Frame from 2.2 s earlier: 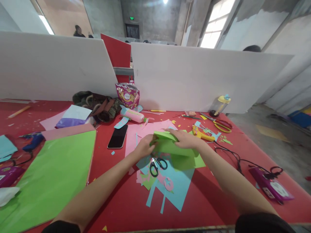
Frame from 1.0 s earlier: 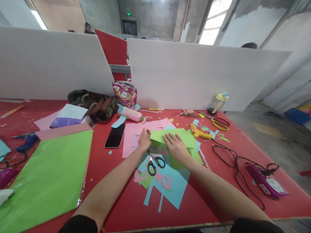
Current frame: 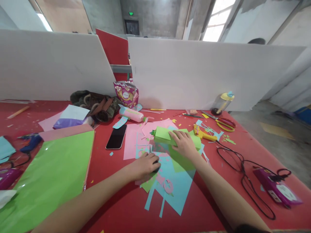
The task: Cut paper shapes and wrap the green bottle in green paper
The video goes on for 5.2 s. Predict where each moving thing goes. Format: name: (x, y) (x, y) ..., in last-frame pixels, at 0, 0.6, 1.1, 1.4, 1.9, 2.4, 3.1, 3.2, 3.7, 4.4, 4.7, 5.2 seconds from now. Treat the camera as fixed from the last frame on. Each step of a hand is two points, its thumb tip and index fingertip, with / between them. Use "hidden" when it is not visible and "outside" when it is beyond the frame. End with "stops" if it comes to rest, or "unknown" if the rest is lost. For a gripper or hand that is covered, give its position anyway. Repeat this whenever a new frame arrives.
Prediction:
light green wrapping paper sheet: (174, 137) (173, 140) (170, 146) (169, 148) (170, 146) (170, 145) (161, 150) (161, 150) (163, 148) (163, 149) (161, 149) (161, 147)
green plastic bottle: (154, 133) (151, 140) (148, 146) (147, 148) (150, 147) (150, 148) hidden hidden hidden hidden hidden (140, 149)
black-handled scissors: (155, 164) (138, 146) (136, 142) (133, 141) stops
left hand: (149, 170)/(158, 166) (136, 143)/(144, 141) (145, 146)/(143, 149) (143, 148)/(141, 153) (144, 149)/(139, 151) (145, 154)/(142, 149) (150, 157)/(152, 145) (150, 156)/(152, 145) (146, 146)/(145, 143) (143, 145)/(146, 146) (142, 147)/(146, 147) (139, 146)/(139, 149)
right hand: (173, 144)/(169, 133) (173, 149)/(167, 138) (169, 153)/(163, 143) (167, 155)/(163, 145) (168, 153)/(166, 143) (171, 149)/(167, 144) (168, 156)/(164, 143) (171, 153)/(167, 143) (179, 144)/(178, 140) (182, 140)/(182, 142) (178, 145)/(171, 146) (158, 149)/(152, 142)

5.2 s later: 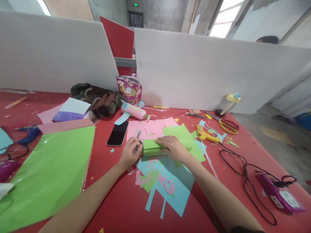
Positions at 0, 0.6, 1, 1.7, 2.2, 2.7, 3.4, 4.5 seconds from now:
left hand: (141, 145)/(141, 148) (147, 144)/(147, 147) (144, 146)/(145, 144) (154, 148)/(157, 142) (153, 148)/(158, 142) (153, 146)/(155, 143) (146, 143)/(145, 142) (152, 142)/(151, 140)
right hand: (161, 149)/(155, 142) (161, 142)/(154, 140) (161, 144)/(154, 141) (170, 145)/(162, 141) (189, 141)/(186, 142) (187, 140)/(189, 137) (185, 138)/(187, 138) (188, 135)/(191, 134)

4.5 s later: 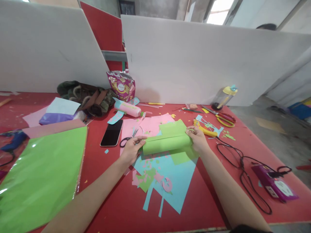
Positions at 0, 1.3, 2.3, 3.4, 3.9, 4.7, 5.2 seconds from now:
left hand: (147, 140)/(146, 138) (145, 140)/(146, 140) (159, 140)/(162, 139) (152, 149)/(152, 140) (152, 152)/(149, 138) (155, 147)/(153, 136) (158, 150)/(156, 137)
right hand: (185, 131)/(188, 130) (174, 138)/(170, 135) (174, 139)/(171, 135) (181, 135)/(177, 135) stops

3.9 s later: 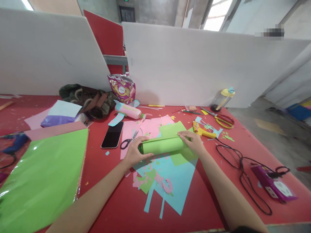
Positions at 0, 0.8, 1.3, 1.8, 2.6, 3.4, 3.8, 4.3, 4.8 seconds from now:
left hand: (153, 153)/(149, 139) (155, 148)/(153, 138) (158, 151)/(156, 139) (155, 151)/(152, 137) (155, 153)/(150, 140) (154, 152)/(153, 139) (155, 152)/(154, 141) (155, 152)/(153, 140) (154, 151)/(151, 139)
right hand: (180, 136)/(177, 136) (181, 136)/(177, 137) (181, 137)/(176, 137) (181, 137)/(177, 137) (181, 137)/(177, 136) (181, 136)/(179, 135) (189, 131)/(185, 136) (205, 136)/(200, 127) (205, 135)/(203, 127)

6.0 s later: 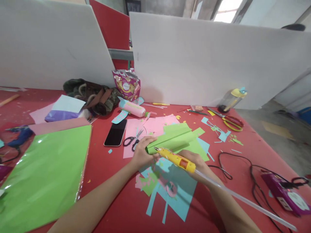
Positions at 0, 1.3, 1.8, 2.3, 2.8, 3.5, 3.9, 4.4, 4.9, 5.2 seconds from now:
yellow hot glue gun: (179, 161) (172, 166) (172, 167) (173, 166) (175, 163) (178, 160) (181, 157) (184, 154) (187, 151) (188, 150)
right hand: (179, 162)/(176, 162) (177, 163)/(175, 165) (177, 162)/(177, 166) (178, 162)/(178, 165) (181, 160)/(181, 164) (184, 159)/(184, 162) (186, 158)/(188, 161) (189, 156)/(191, 159) (193, 154)/(194, 157) (192, 152)/(192, 155)

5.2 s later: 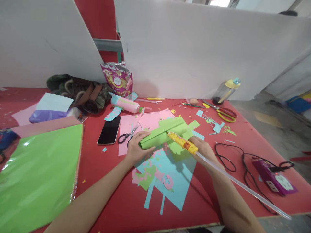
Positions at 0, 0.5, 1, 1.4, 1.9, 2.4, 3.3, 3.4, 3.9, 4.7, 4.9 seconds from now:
yellow hot glue gun: (184, 143) (180, 145) (176, 146) (179, 145) (185, 141) (189, 137) (198, 133) (198, 133) (201, 131) (198, 132) (198, 132)
right hand: (187, 145)/(187, 147) (182, 148)/(178, 145) (178, 150)/(178, 151) (180, 148)/(182, 150) (183, 144)/(191, 148) (187, 142)/(193, 145) (195, 137)/(200, 143) (196, 137)/(201, 143) (198, 137)/(202, 141) (195, 137)/(197, 141) (195, 137)/(196, 140)

